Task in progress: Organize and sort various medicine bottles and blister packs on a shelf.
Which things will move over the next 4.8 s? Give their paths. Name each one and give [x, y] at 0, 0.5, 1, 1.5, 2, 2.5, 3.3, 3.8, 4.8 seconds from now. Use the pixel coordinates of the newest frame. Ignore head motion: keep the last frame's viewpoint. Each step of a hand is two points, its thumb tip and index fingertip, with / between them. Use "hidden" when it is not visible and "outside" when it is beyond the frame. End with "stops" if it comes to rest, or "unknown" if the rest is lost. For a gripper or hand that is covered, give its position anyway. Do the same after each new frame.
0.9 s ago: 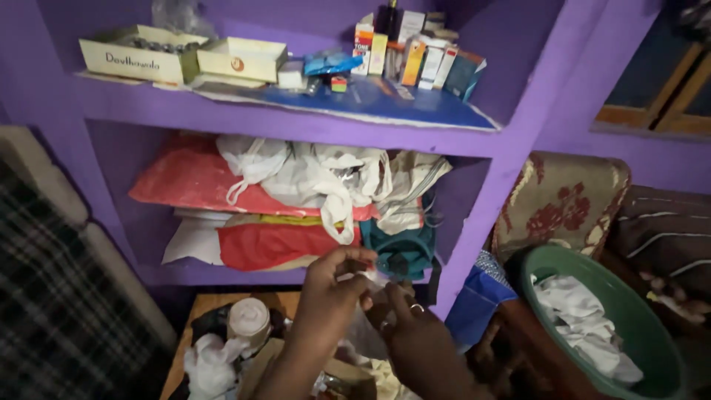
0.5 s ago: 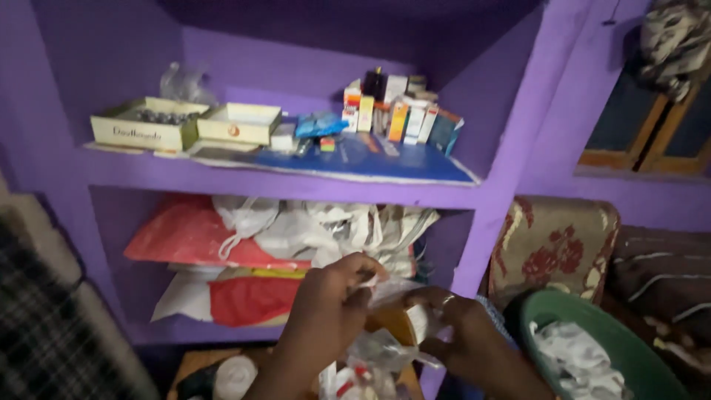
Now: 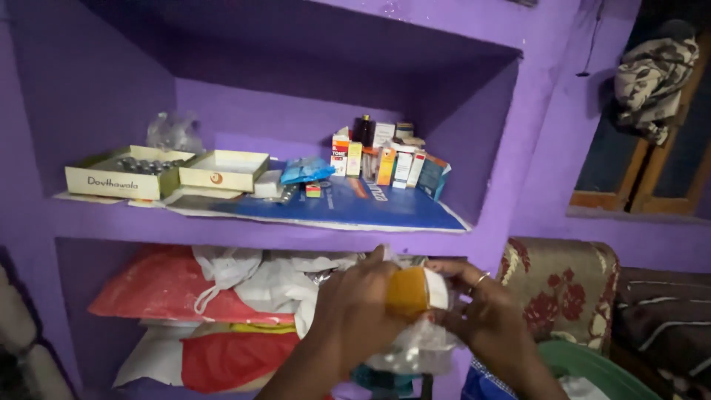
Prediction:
orange medicine box: [416, 292] [381, 134] [354, 161] [357, 164] [362, 159] [444, 182] [435, 178] stops
thin translucent plastic bag: [413, 344] [401, 185] [359, 199] [359, 199] [359, 199] [371, 183] [370, 185] [368, 179] [370, 189]
left hand: [413, 309]/[396, 259] [391, 153]/[379, 136] [349, 153]/[353, 165] [345, 152]/[358, 165] [343, 152]/[354, 170] [356, 191]/[358, 155] [347, 197]/[354, 150] [337, 196]/[351, 153] [336, 194]/[336, 165]
right hand: [428, 310]/[427, 264] [428, 152]/[430, 146] [363, 168]/[367, 155] [374, 180]/[373, 165] [378, 168]/[389, 153] [453, 193]/[463, 184] [371, 200]/[379, 188] [361, 194]/[371, 189] [366, 210]/[368, 186]

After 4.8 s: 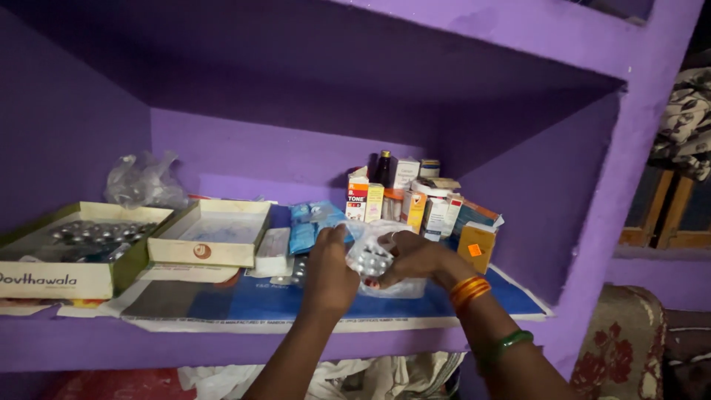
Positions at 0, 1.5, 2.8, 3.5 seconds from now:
thin translucent plastic bag: [387, 258] [381, 264] [354, 260] [351, 257]
large silver blister pack of oblong tablets: hidden [410, 232] [449, 225] [398, 207]
bunch of small blister packs: [372, 261] hidden [488, 231] [473, 221]
left hand: [344, 270]/[343, 229] [348, 277]/[351, 247] [417, 252]/[381, 245] [396, 211]/[395, 202]
right hand: [383, 288]/[382, 252] [407, 245]/[411, 238] [450, 235]/[460, 224] [458, 235]/[456, 230]

